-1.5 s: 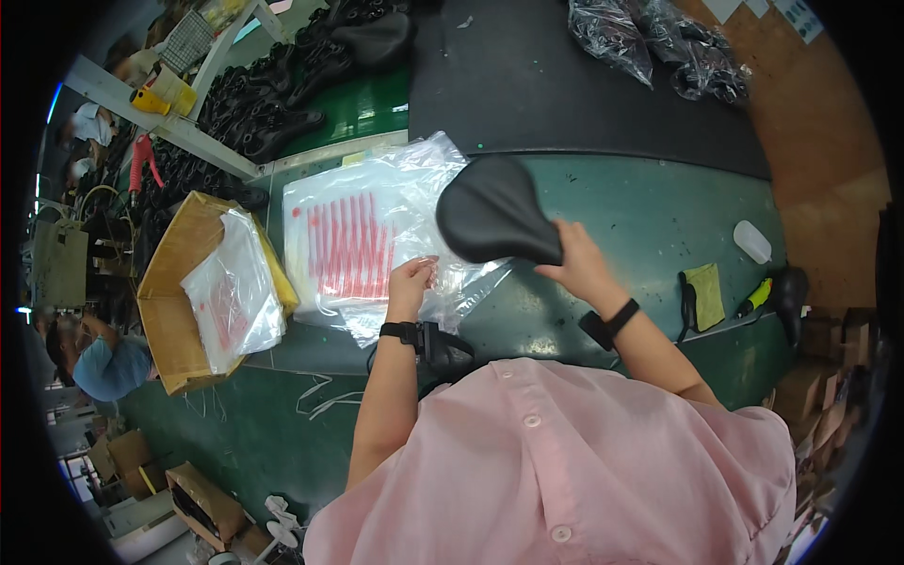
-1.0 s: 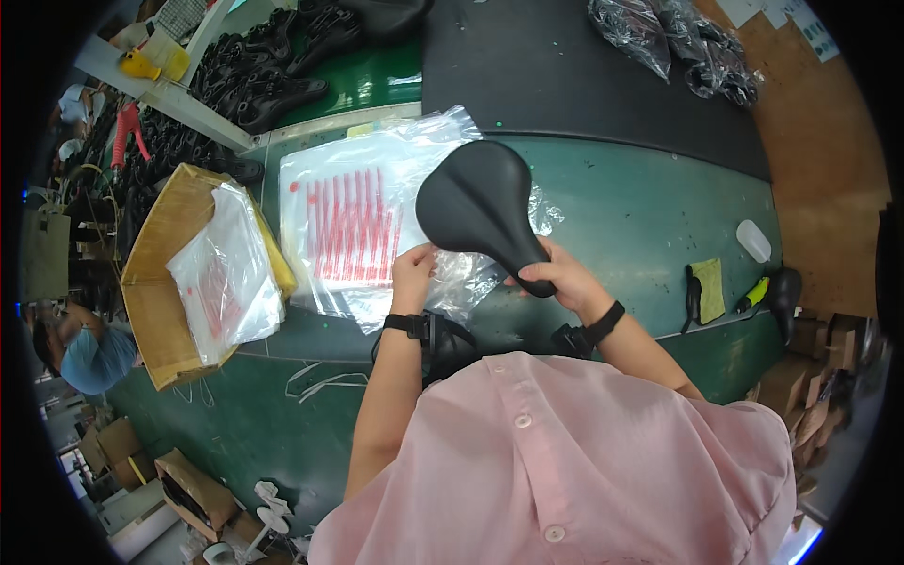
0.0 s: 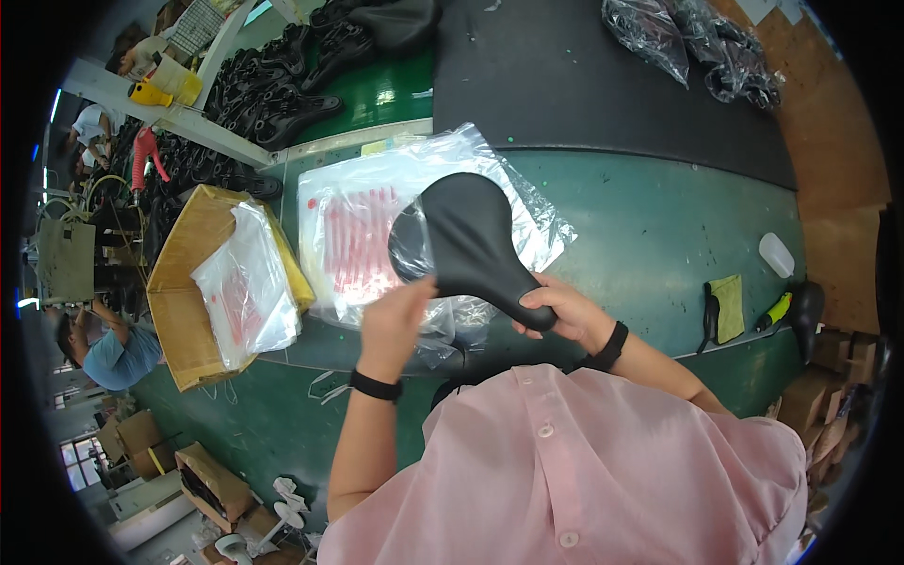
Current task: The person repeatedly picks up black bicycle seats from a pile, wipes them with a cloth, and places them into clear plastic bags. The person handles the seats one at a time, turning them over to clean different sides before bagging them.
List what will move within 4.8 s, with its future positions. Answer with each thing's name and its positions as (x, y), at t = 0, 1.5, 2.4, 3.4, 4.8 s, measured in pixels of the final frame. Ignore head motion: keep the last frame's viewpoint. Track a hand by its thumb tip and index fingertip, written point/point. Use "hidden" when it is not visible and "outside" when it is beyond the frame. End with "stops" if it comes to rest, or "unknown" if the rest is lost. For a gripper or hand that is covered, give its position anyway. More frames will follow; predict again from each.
black bicycle seat: (395, 24) (397, 23) (584, 173) (540, 187) (439, 260)
clear plastic bag: hidden (411, 230) (411, 230) (412, 237) (382, 276)
left hand: (427, 293)/(427, 280) (385, 248)/(366, 219) (478, 249)/(452, 216) (449, 245)/(448, 249) (389, 268)/(382, 246)
right hand: (522, 304)/(504, 291) (422, 10)/(444, 9) (618, 238)/(603, 229) (592, 248)/(601, 211) (496, 315)/(496, 296)

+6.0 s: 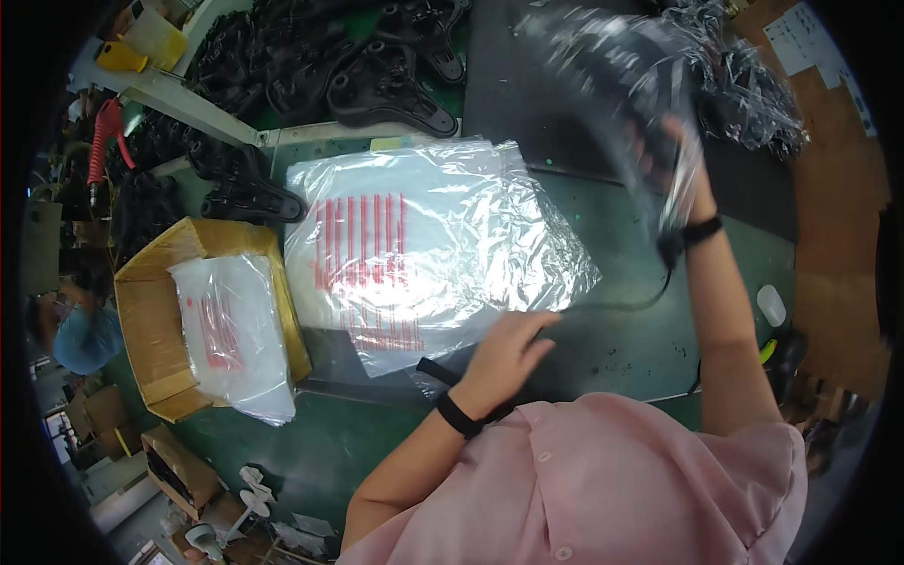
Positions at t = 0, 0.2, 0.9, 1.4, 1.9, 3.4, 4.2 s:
black bicycle seat: (614, 71) (671, 26) (671, 26) (671, 26) (671, 26) (671, 26) hidden
clear plastic bag: (629, 99) (674, 31) (674, 31) (674, 31) (674, 31) (674, 31) hidden
black bicycle seat: (381, 89) (381, 89) (545, 166) (657, 237) (492, 250) (485, 237) (688, 86)
clear plastic bag: (417, 247) (417, 247) (417, 247) (416, 244) (417, 264) (519, 253) (687, 91)
left hand: (547, 347)/(550, 315) (483, 312)/(467, 276) (496, 286)/(481, 255) (467, 270)/(463, 274) (485, 288)/(484, 290) (636, 405)/(661, 384) (494, 319)/(481, 273)
right hand: (664, 123)/(645, 113) (599, 53)/(590, 49) (612, 224)/(568, 217) (624, 260)/(605, 257) (537, 301)/(519, 287) (538, 310)/(547, 277) (442, 71)/(468, 40)

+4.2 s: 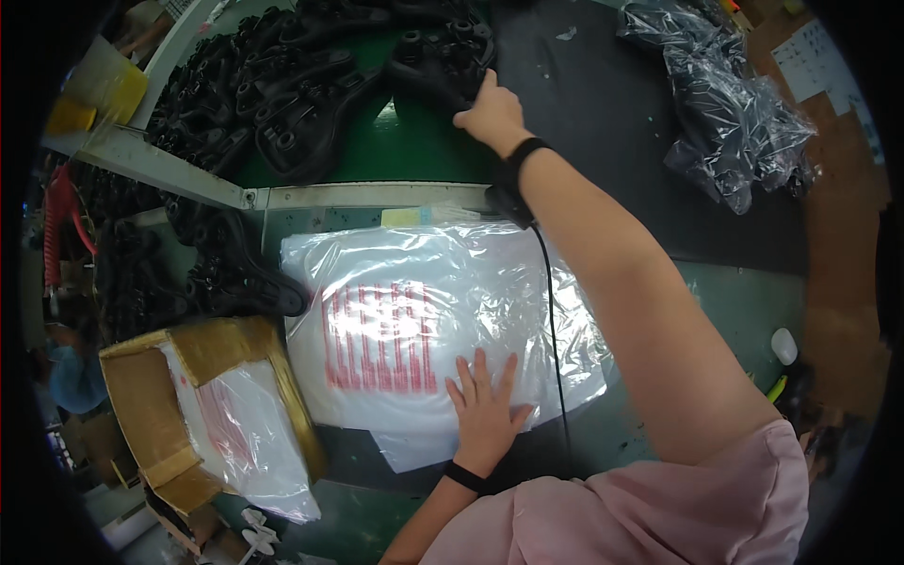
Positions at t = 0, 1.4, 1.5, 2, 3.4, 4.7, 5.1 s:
black bicycle seat: (445, 64) (607, 413) (495, 438) (463, 430) (686, 194) hidden hidden
clear plastic bag: (424, 332) (447, 383) (454, 381) (424, 440) (678, 208) hidden hidden
black bicycle seat: (299, 130) (299, 130) (299, 130) (299, 130) (299, 130) (670, 329) (666, 327)
left hand: (525, 405)/(511, 360) (473, 373)/(468, 379) (443, 372)/(449, 378) (437, 436)/(440, 428) (622, 439)/(622, 399) (497, 348)/(487, 357) (448, 372)/(445, 385)
right hand: (459, 118)/(487, 79) (600, 437)/(629, 346) (535, 438)/(546, 353) (527, 420)/(511, 351) (714, 233)/(695, 226) (670, 353)/(633, 359) (655, 401)/(639, 367)

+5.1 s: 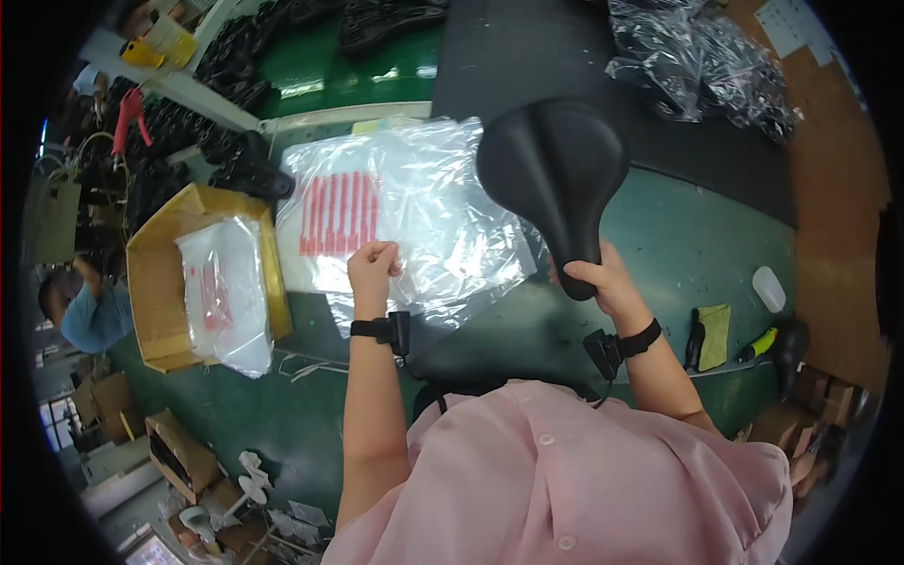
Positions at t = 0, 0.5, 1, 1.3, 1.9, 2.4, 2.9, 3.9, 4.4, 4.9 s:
black bicycle seat: (555, 177) (380, 192) (459, 148) (383, 243) (396, 298) (412, 240) (615, 8) hidden hidden hidden
clear plastic bag: (395, 226) (367, 245) (379, 239) (394, 284) (350, 294) (417, 248) (629, 23) hidden hidden hidden
black bicycle seat: (384, 25) (384, 25) (384, 25) (384, 25) (384, 25) (384, 25) (384, 25) (504, 119) (582, 216) (575, 206)
left hand: (394, 244)/(391, 256) (417, 259)/(418, 258) (356, 257)/(361, 256) (346, 243)/(358, 239) (345, 257)/(347, 257) (416, 337)/(417, 336) (367, 329)/(361, 308) (352, 275)/(331, 252) (438, 238)/(435, 222) (402, 229)/(405, 228)
right hand: (567, 264)/(557, 239) (436, 262)/(422, 247) (504, 229)/(504, 202) (481, 284)/(475, 247) (466, 340)/(461, 303) (468, 302)/(456, 287) (636, 58)/(616, 53) (544, 150)/(481, 168) (613, 275)/(579, 266) (585, 275)/(567, 258)

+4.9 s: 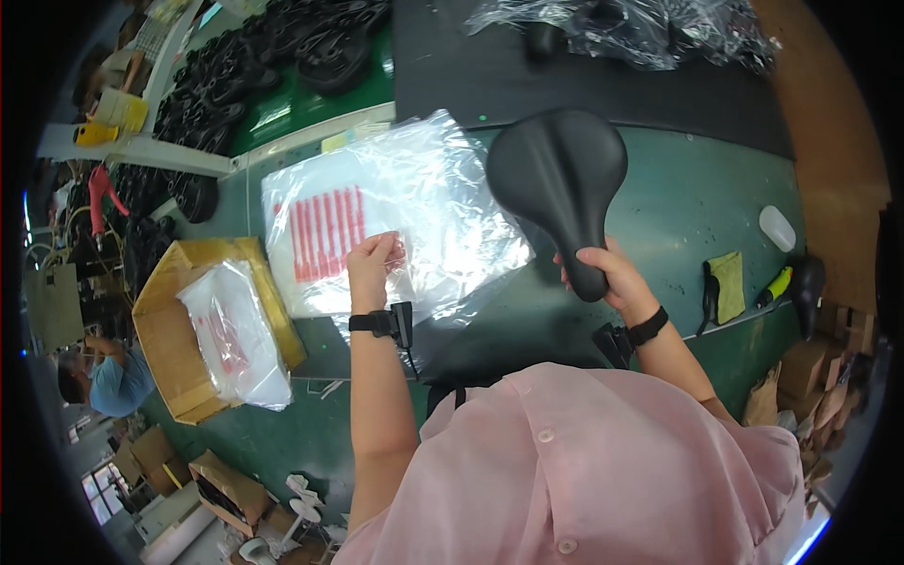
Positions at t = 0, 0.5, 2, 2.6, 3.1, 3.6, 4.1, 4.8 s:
black bicycle seat: (561, 181) (367, 272) (686, 63) stops
clear plastic bag: (388, 226) (372, 294) (689, 79) stops
black bicycle seat: (336, 54) (336, 54) (347, 98) (447, 238) (585, 287) (584, 282) (588, 190) (358, 178)
clear plastic bag: hidden hidden (370, 233) (370, 233) (370, 233) (376, 233) (379, 231) (379, 257)
left hand: (391, 236)/(394, 235) (305, 277)/(305, 263) (427, 280)/(412, 245) (450, 282)/(423, 224) (526, 289)/(525, 263) (441, 249)/(417, 228) (420, 241)/(414, 251) (380, 257)/(375, 267)
right hand: (583, 252)/(562, 236) (429, 283)/(401, 224) (390, 86)/(399, 77) (518, 231)/(482, 189) (604, 305)/(586, 306) (587, 326)/(555, 327) (597, 261)/(582, 257) (413, 238)/(409, 236)

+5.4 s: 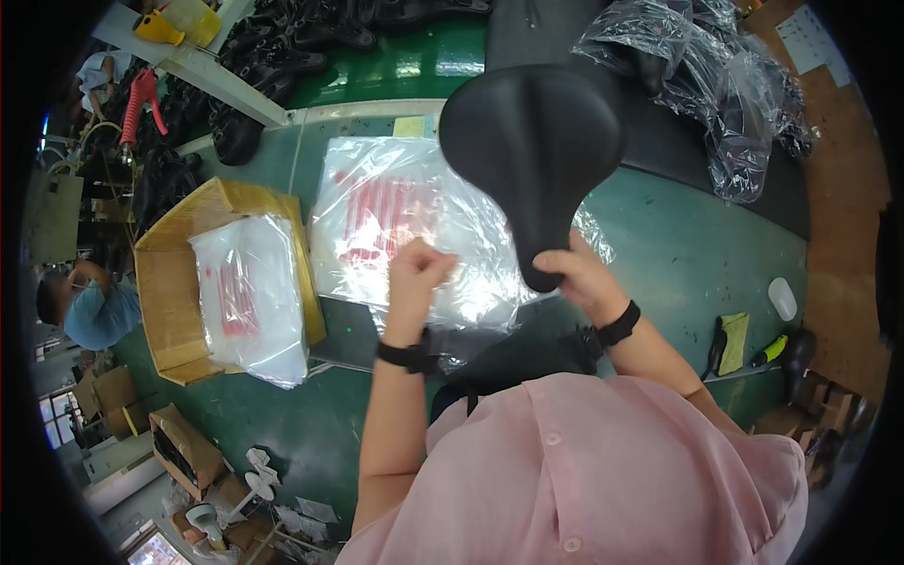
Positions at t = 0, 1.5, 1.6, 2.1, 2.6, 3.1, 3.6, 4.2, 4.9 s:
black bicycle seat: (534, 148) (569, 139) (528, 190) (449, 272) (478, 238) (717, 27) (728, 106) stops
clear plastic bag: (424, 247) (454, 254) (452, 259) (431, 299) (461, 249) (724, 65) (729, 116) stops
black bicycle seat: hidden hidden hidden hidden hidden outside outside (501, 47) (638, 227)
left hand: (449, 260)/(443, 264) (389, 256)/(402, 255) (401, 250)/(415, 247) (371, 271)/(381, 259) (579, 390)/(592, 371) (469, 263)/(455, 227) (409, 246)/(393, 216) (374, 201)/(376, 187) (474, 242)/(474, 246)
right hand: (537, 255)/(521, 231) (570, 243)/(576, 218) (560, 272)/(562, 227) (522, 319)/(506, 276) (535, 300)/(522, 273) (734, 66)/(716, 56) (461, 14)/outside (536, 56)/(515, 75) (635, 265)/(608, 267)

